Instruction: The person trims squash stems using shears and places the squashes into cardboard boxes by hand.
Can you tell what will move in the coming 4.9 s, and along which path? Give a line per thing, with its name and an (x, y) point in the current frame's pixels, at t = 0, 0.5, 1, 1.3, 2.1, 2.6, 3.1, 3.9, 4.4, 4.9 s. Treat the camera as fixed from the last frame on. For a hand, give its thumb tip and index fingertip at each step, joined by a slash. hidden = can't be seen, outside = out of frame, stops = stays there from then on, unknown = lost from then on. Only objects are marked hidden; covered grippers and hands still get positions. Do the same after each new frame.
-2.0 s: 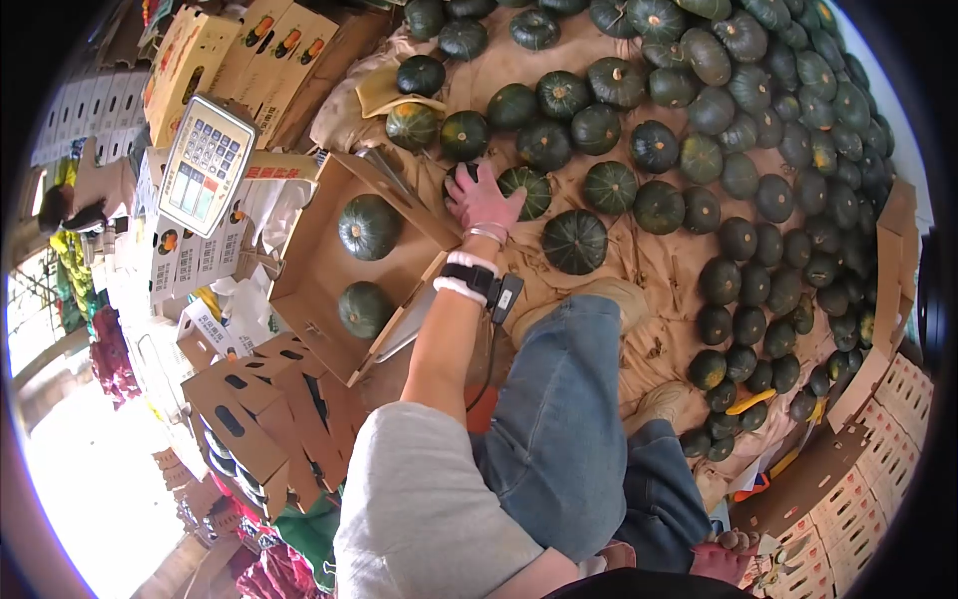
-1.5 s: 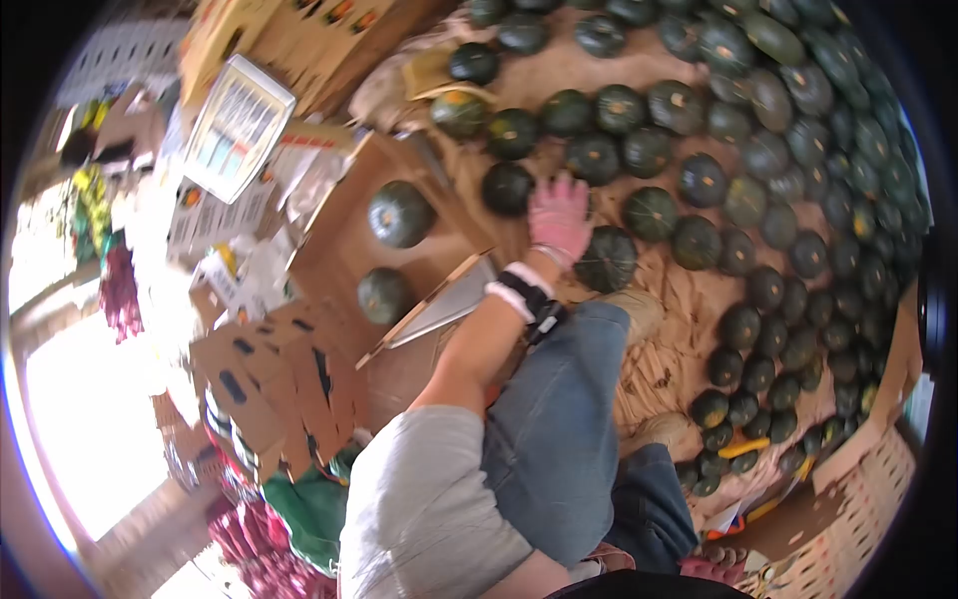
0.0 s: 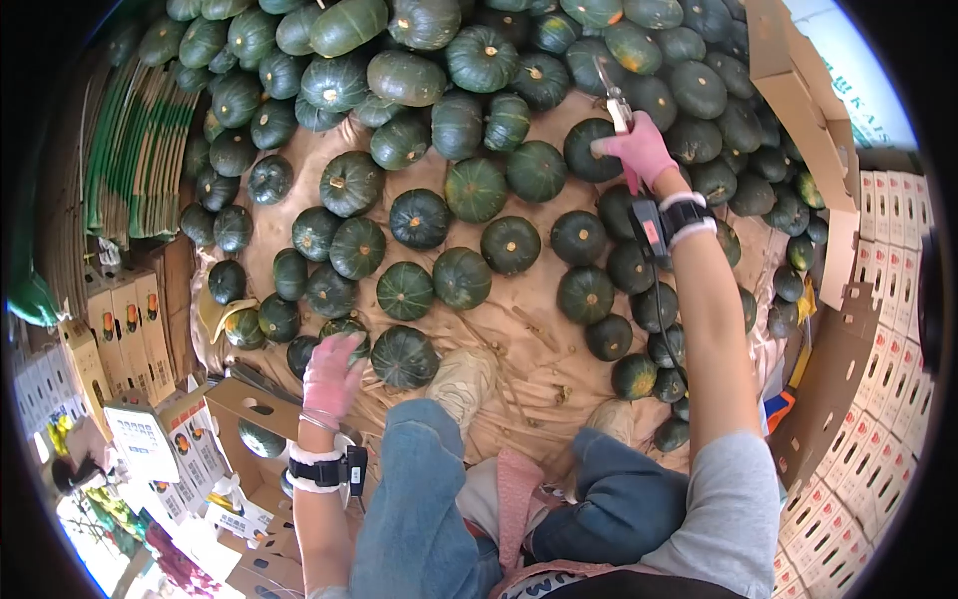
pruning shears with pink handles: (617, 108) (581, 163) (625, 146) (645, 172) (676, 264) (677, 270) (674, 272) (646, 270) (651, 262) (697, 212)
large dark green squash: (593, 150) (531, 175) (600, 157) (572, 214) (237, 461) (250, 452) (270, 484) (396, 283) (395, 273) (395, 273)
left hand: (362, 363)/(358, 335) (414, 370)/(413, 340) (453, 362)/(454, 330) (492, 352)/(474, 261) (222, 457)/(227, 468) (260, 453)/(237, 455) (256, 469)/(261, 447) (370, 268)/(369, 252) (402, 449)/(398, 431) (418, 487)/(416, 475)
right hand: (601, 137)/(620, 125) (611, 188)/(613, 148) (598, 167)/(637, 138) (628, 213)/(581, 180) (664, 270)/(645, 272) (669, 268)/(649, 274) (658, 280)/(651, 297) (628, 290)/(644, 283) (633, 288)/(645, 284) (677, 225)/(681, 225)

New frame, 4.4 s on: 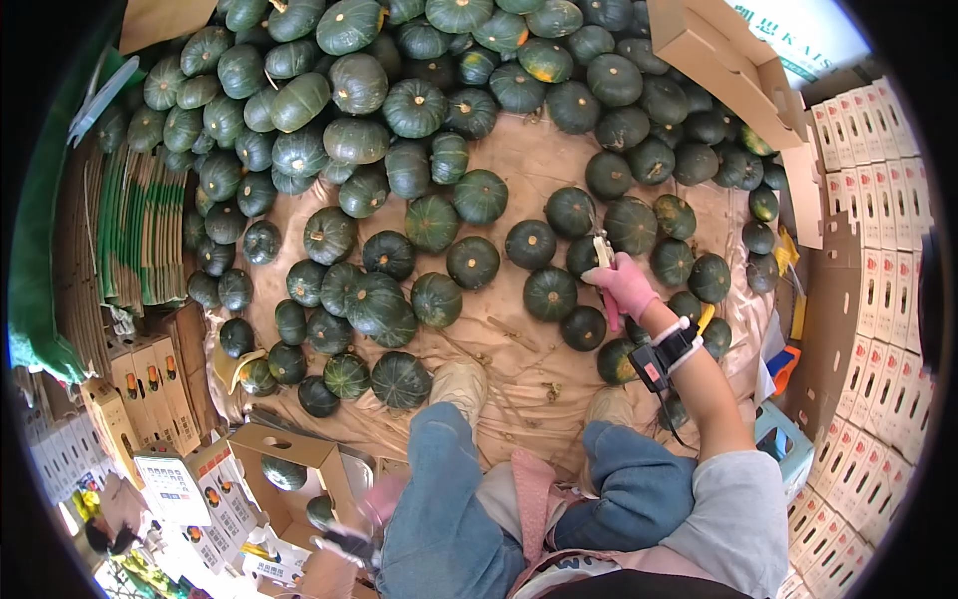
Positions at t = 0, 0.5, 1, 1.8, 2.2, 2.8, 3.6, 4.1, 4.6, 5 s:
pruning shears with pink handles: (602, 249) (633, 192) (722, 226) (759, 223) (730, 155) (658, 119) (637, 50) (609, 77) (384, 400) (527, 236)
green squash with a yellow patch: hidden hidden hidden hidden hidden (662, 95) (615, 78) (570, 112) (317, 403) (292, 493)
left hand: (406, 458)/(401, 444) (433, 499)/(431, 489) (432, 516)/(433, 508) (398, 479)/(402, 472) (375, 466)/(375, 456) (369, 420)/(362, 407) (373, 431)/(365, 419) (373, 379)/(368, 355) (313, 414)/(293, 388) (277, 502)/(283, 489)
right hand: (588, 276)/(603, 271) (617, 208)/(623, 208) (708, 246)/(706, 249) (724, 250)/(724, 258) (693, 140)/(684, 147) (639, 126)/(653, 126) (613, 75)/(647, 68) (578, 111)/(586, 105) (397, 379)/(346, 361) (528, 255)/(522, 215)

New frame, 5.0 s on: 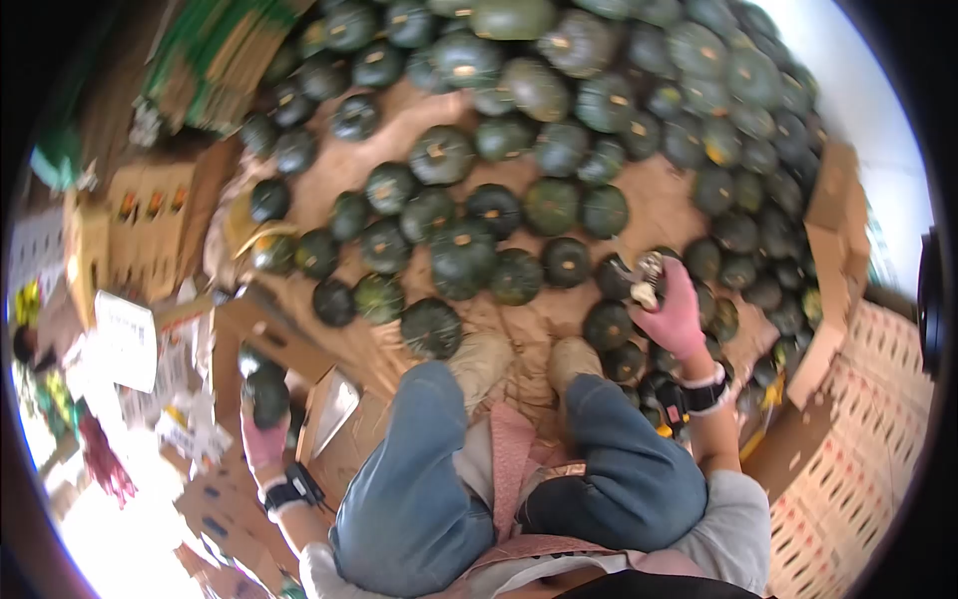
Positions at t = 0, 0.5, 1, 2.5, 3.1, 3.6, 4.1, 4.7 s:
pruning shears with pink handles: (647, 285) (641, 203) (702, 144) (488, 244) (638, 240) (602, 239) (605, 238) (594, 231)
green squash with a yellow patch: (265, 395) (284, 384) hidden (289, 381) stops
small ribbed green squash: hidden hidden hidden (426, 285) (250, 383) (247, 388) (240, 383) (236, 394)
left hand: (244, 400)/(253, 385) (286, 392)/(283, 385) (313, 320)/(296, 295) (387, 276)/(396, 225) (244, 387)/(238, 382) (262, 403)/(242, 394) (260, 380)/(221, 373) (258, 395)/(224, 386)
right hand: (637, 299)/(653, 266) (628, 220)/(639, 211) (669, 150)/(677, 150) (480, 305)/(474, 240) (622, 269)/(612, 252) (587, 280)/(583, 264) (592, 271)/(590, 260) (582, 269)/(581, 256)

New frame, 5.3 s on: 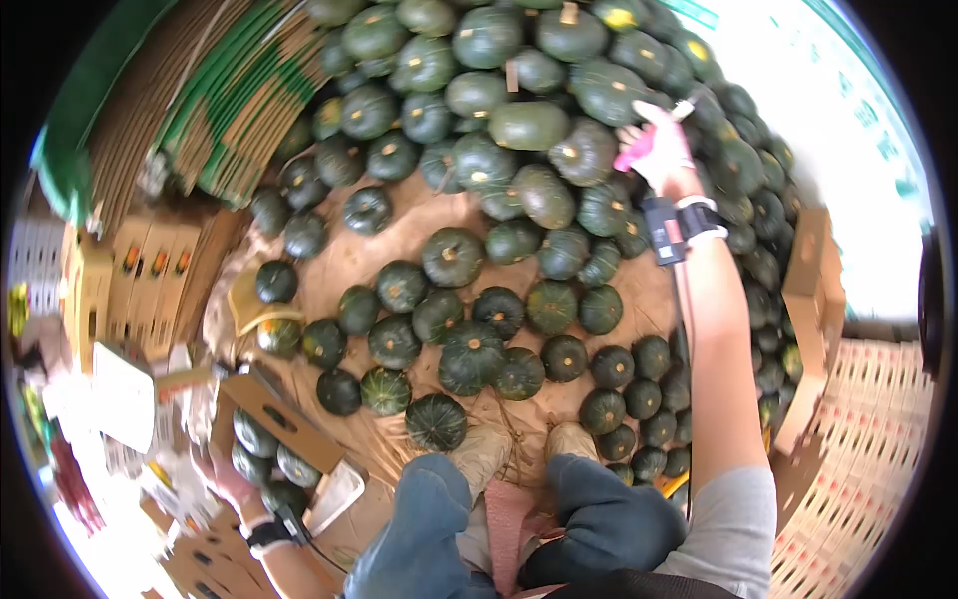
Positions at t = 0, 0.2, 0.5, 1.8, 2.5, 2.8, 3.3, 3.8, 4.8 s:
pruning shears with pink handles: (681, 111) (673, 97) (701, 113) (589, 343) (581, 348) (594, 342) (598, 340) (640, 281) (748, 91)
green squash with an orange blemish: hidden hidden hidden hidden hidden hidden (739, 168) (739, 168) (698, 102)
left hand: (207, 445)/(194, 437) (232, 434)/(215, 420) (389, 422)/(378, 381) (226, 479)/(230, 483) (242, 509)/(228, 518) (306, 508)/(250, 496) (309, 508)/(266, 484) (303, 486)/(263, 472) (309, 427)/(263, 397)
right hand: (639, 101)/(633, 116) (629, 92)/(630, 106) (655, 129)/(651, 105) (579, 363)/(577, 348) (569, 372)/(570, 362) (580, 367)/(583, 351) (583, 369)/(592, 354) (620, 301)/(623, 290) (711, 103)/(713, 107)

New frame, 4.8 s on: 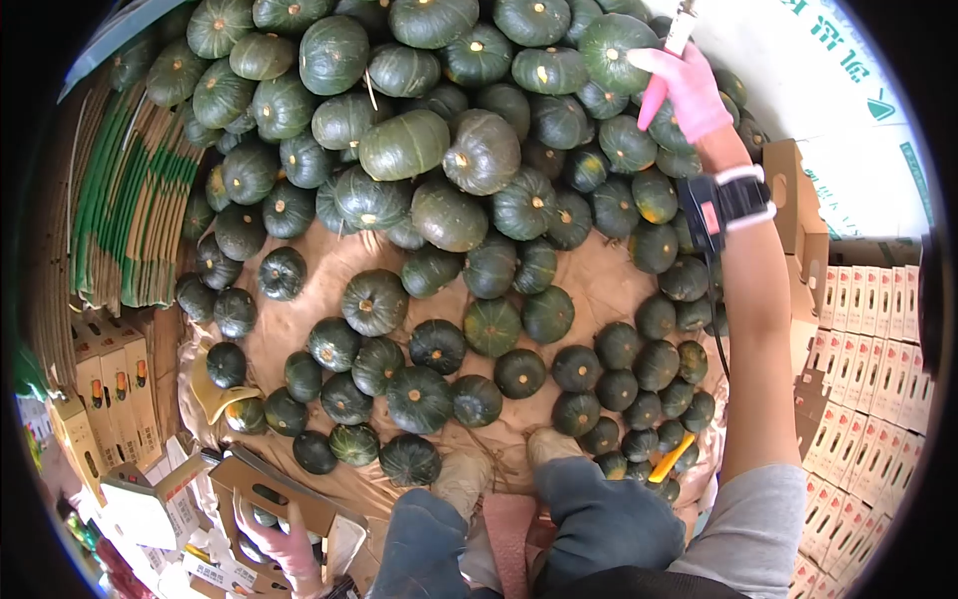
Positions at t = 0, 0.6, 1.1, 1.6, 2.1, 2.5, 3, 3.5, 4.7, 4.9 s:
pruning shears with pink handles: (681, 27) outside outside outside (603, 595) (472, 499) (469, 486) (497, 527) outside outside
green squash with an orange blemish: (617, 52) outside outside outside outside hidden hidden hidden hidden hidden
left hand: (292, 505)/(243, 494) outside outside outside outside unknown
right hand: (632, 53)/(637, 56) outside outside outside/(591, 594) outside/(582, 570) (464, 524)/(469, 476) (471, 498)/(497, 487) (486, 531)/(509, 518) outside outside

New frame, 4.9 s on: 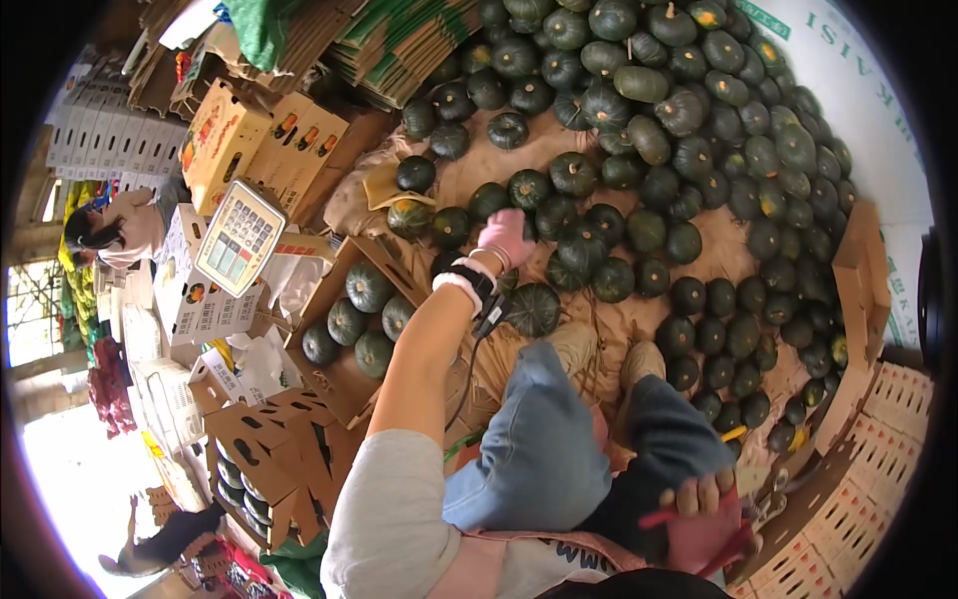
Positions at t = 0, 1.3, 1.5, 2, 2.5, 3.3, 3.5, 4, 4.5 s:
pruning shears with pink handles: (760, 509) (775, 446) (755, 445) (751, 529) (730, 545) (767, 506) (758, 536) (769, 476) (798, 433)
round dark green squash: (489, 202) (365, 304) (341, 376) (341, 398) (341, 398) (351, 388) (351, 376) hidden hidden
left hand: (532, 248)/(517, 215) (376, 314)/(354, 283) (359, 378)/(331, 357) (351, 392)/(299, 376) (336, 407)/(286, 402) (371, 392)/(348, 369) (371, 382)/(346, 358) (478, 291)/(474, 246) (525, 152)/(509, 117)
right hand: (756, 544)/(727, 497) (767, 445)/(734, 424) (753, 454)/(715, 420) (727, 523)/(704, 454) (724, 565)/(707, 487) (759, 544)/(746, 467) (738, 573)/(733, 487) (759, 540)/(743, 462) (791, 520)/(759, 418)

